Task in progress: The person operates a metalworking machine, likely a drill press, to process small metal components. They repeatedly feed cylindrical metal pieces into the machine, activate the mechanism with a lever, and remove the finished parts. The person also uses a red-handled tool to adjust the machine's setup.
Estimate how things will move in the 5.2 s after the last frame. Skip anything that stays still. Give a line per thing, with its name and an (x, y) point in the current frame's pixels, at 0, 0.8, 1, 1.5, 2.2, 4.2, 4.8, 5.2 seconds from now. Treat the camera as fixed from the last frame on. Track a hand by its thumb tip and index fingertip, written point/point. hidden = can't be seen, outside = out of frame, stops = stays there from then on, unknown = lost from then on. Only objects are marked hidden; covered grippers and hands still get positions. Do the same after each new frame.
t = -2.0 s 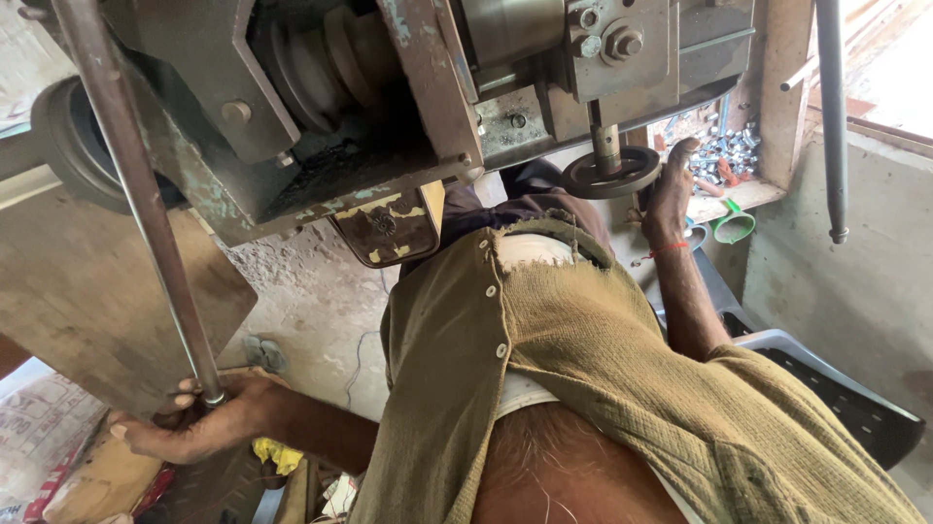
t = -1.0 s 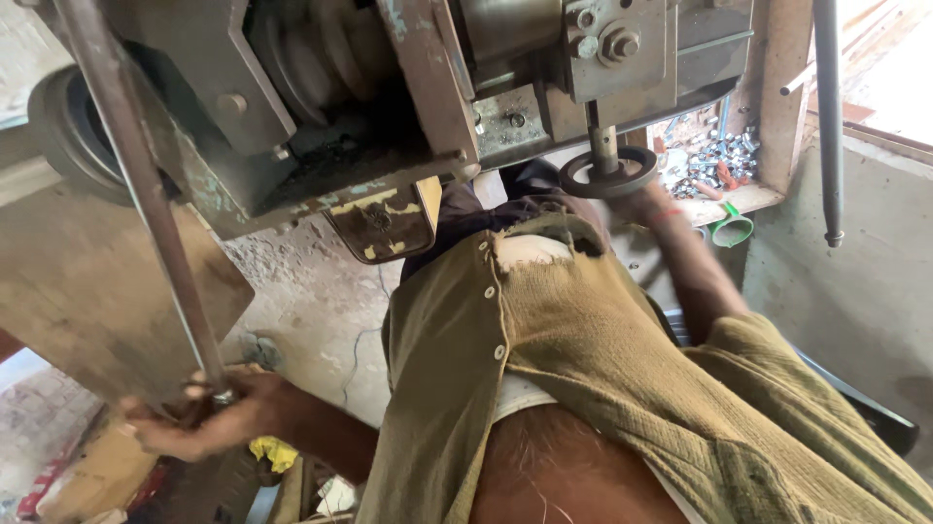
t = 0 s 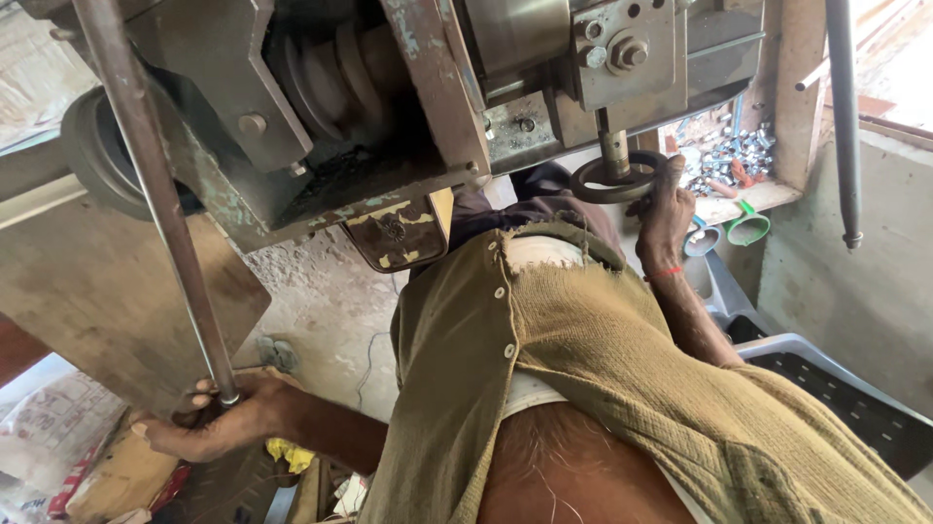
long steel lever with ball end: (160, 196) (165, 200) (163, 197) (157, 190) (198, 198) (306, 208) (293, 206) (294, 212)
small metal ring: hidden hidden hidden hidden hidden hidden (734, 140) (709, 149)
left hand: (140, 433)/(152, 415) (145, 434)/(152, 411) (146, 434)/(158, 415) (141, 426)/(143, 404) (255, 377)/(204, 396) (358, 329)/(365, 311) (353, 331)/(370, 317) (353, 336)/(360, 318)
right hand: (682, 165)/(638, 174) (706, 144)/(658, 182) (700, 146)/(652, 184) (649, 184)/(640, 179) (582, 194)/(569, 188) unknown

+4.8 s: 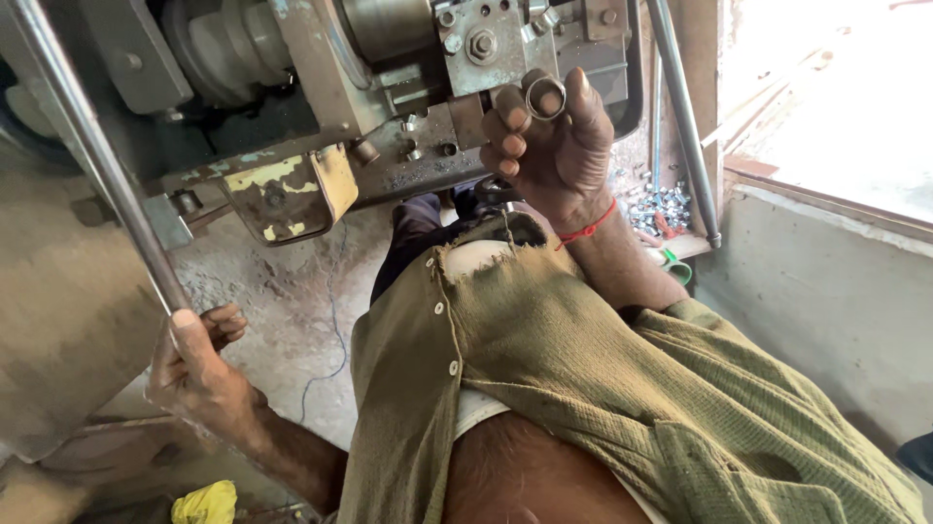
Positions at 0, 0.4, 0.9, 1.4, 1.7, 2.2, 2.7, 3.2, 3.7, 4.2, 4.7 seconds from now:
long steel lever with ball end: (106, 167) (111, 176) (118, 188) (137, 209) stops
small metal ring: (545, 98) (523, 106) (496, 126) (470, 129) (449, 164) (423, 178) (424, 173) (429, 164) (397, 178) (410, 219) (429, 222)
left hand: (177, 314)/(211, 307) (180, 322)/(201, 309) (179, 322)/(190, 311) (318, 264)/(295, 252) (446, 215)/(396, 159) (433, 203)/(411, 159) (434, 199)/(412, 153) (440, 183)/(419, 152) (416, 194)/(388, 162) (423, 228)/(404, 200) (440, 228)/(425, 205)
right hand: (587, 75)/(556, 123) (556, 82)/(533, 129) (539, 113)/(502, 143) (503, 119)/(477, 129) (478, 167)/(466, 167) (514, 163)/(499, 149) (570, 143)/(577, 139) (531, 110)/(538, 116) (513, 128)/(520, 133) (498, 174)/(486, 160) (494, 132)/(493, 111)

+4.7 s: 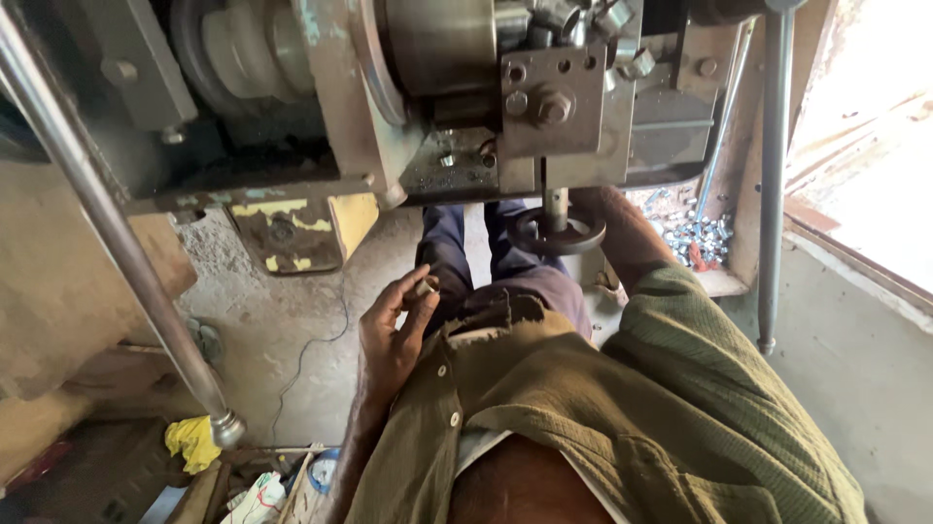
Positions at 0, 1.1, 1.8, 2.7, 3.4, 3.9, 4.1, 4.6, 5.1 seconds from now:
small metal ring: (424, 288) (467, 262) (443, 274) (430, 279) (441, 264) (444, 262) (441, 275) (444, 276) (449, 272)
red plastic handle: hidden hidden (594, 259) (493, 284) (498, 269) (519, 280) (512, 275) (510, 287) (504, 294)
left hand: (434, 298)/(424, 269) (467, 284)/(465, 241) (451, 292)/(437, 251) (425, 279)/(438, 265) (442, 289)/(435, 241) (449, 273)/(449, 243) (448, 281)/(445, 249) (447, 285)/(455, 264) (438, 275)/(455, 254)
right hand: (523, 169)/(526, 146) (539, 236)/(562, 204) (627, 294)/(639, 275) (506, 307)/(505, 296) (496, 295)/(508, 266) (522, 310)/(536, 279) (513, 300)/(524, 275) (505, 309)/(511, 280) (498, 309)/(497, 283)

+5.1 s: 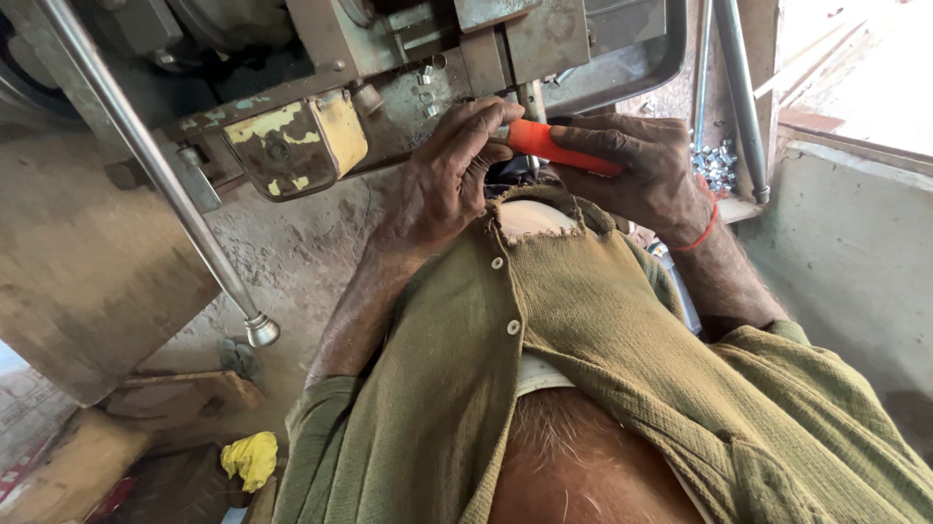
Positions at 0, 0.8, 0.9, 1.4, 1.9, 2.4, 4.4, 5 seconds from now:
long steel lever with ball end: (149, 153) (149, 153) (149, 153) (149, 153) (149, 153) (149, 153) (192, 138) (190, 139)
small metal ring: (500, 132) (496, 140) (496, 140) (490, 160) (485, 167) (466, 160) hidden hidden
red plastic handle: (564, 148) (556, 156) (559, 157) (551, 169) (547, 175) (594, 162) (633, 79) (633, 79)
left hand: (484, 147)/(509, 99) (487, 150)/(508, 113) (491, 154)/(508, 118) (505, 176)/(503, 142) (499, 181)/(503, 151) (468, 167)/(476, 137) (304, 259)/(244, 255) (295, 257)/(256, 261)
right hand: (556, 173)/(558, 131) (548, 173)/(550, 137) (550, 176)/(552, 140) (547, 190)/(546, 149) (543, 196)/(543, 158) (605, 163)/(573, 141) outside outside

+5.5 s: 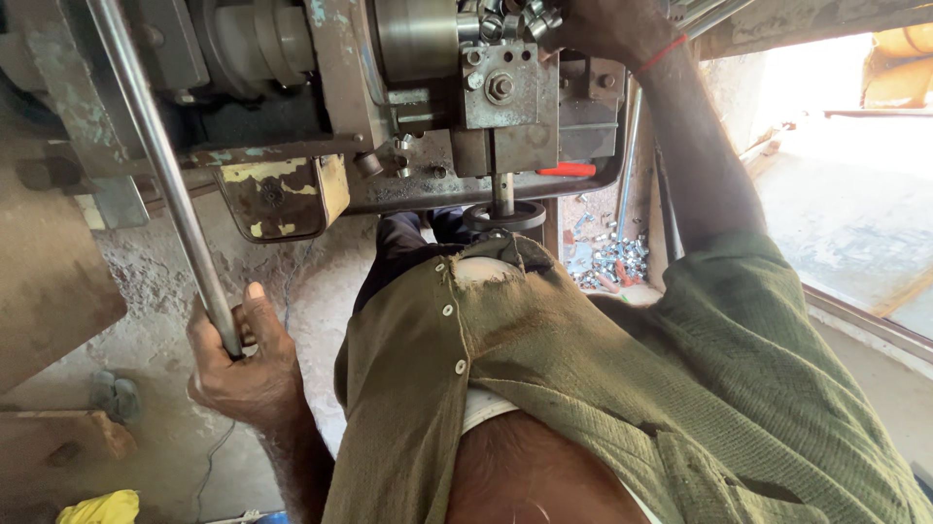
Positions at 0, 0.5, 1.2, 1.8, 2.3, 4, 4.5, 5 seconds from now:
long steel lever with ball end: (165, 164) (172, 168) (175, 165) (177, 165) (157, 165) (111, 142) stops
left hand: (250, 290)/(212, 292) (255, 286)/(213, 286) (256, 281)/(214, 282) (258, 279)/(219, 281) (246, 283)/(204, 284) (224, 287)/(193, 295) stops
right hand: (543, 53)/(554, 20) (549, 48)/outside (537, 4)/outside (541, 24)/(543, 21) (517, 16)/(523, 21) (494, 4)/(484, 6) unknown

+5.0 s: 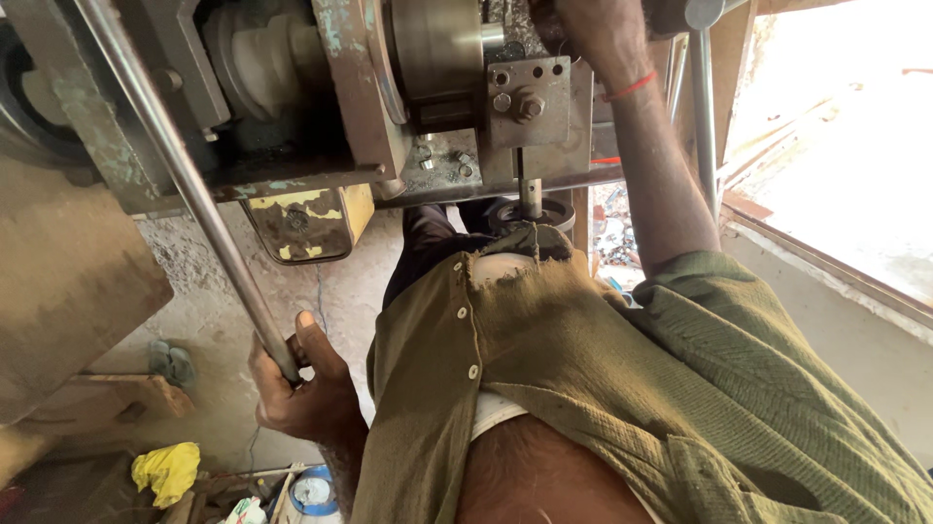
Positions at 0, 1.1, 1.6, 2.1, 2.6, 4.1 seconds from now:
long steel lever with ball end: (189, 185) (179, 175) (183, 180) (201, 191) (194, 189) (213, 204)
grey feed lever: (706, 124) (706, 124) (706, 124) (706, 124) (695, 116) (818, 28)
left hand: (302, 317)/(272, 322) (295, 316)/(275, 326) (299, 314)/(276, 322) (302, 314)/(273, 319) (303, 311)/(263, 313) (294, 308)/(257, 306)
right hand: outside/(543, 1) (561, 1)/outside unknown

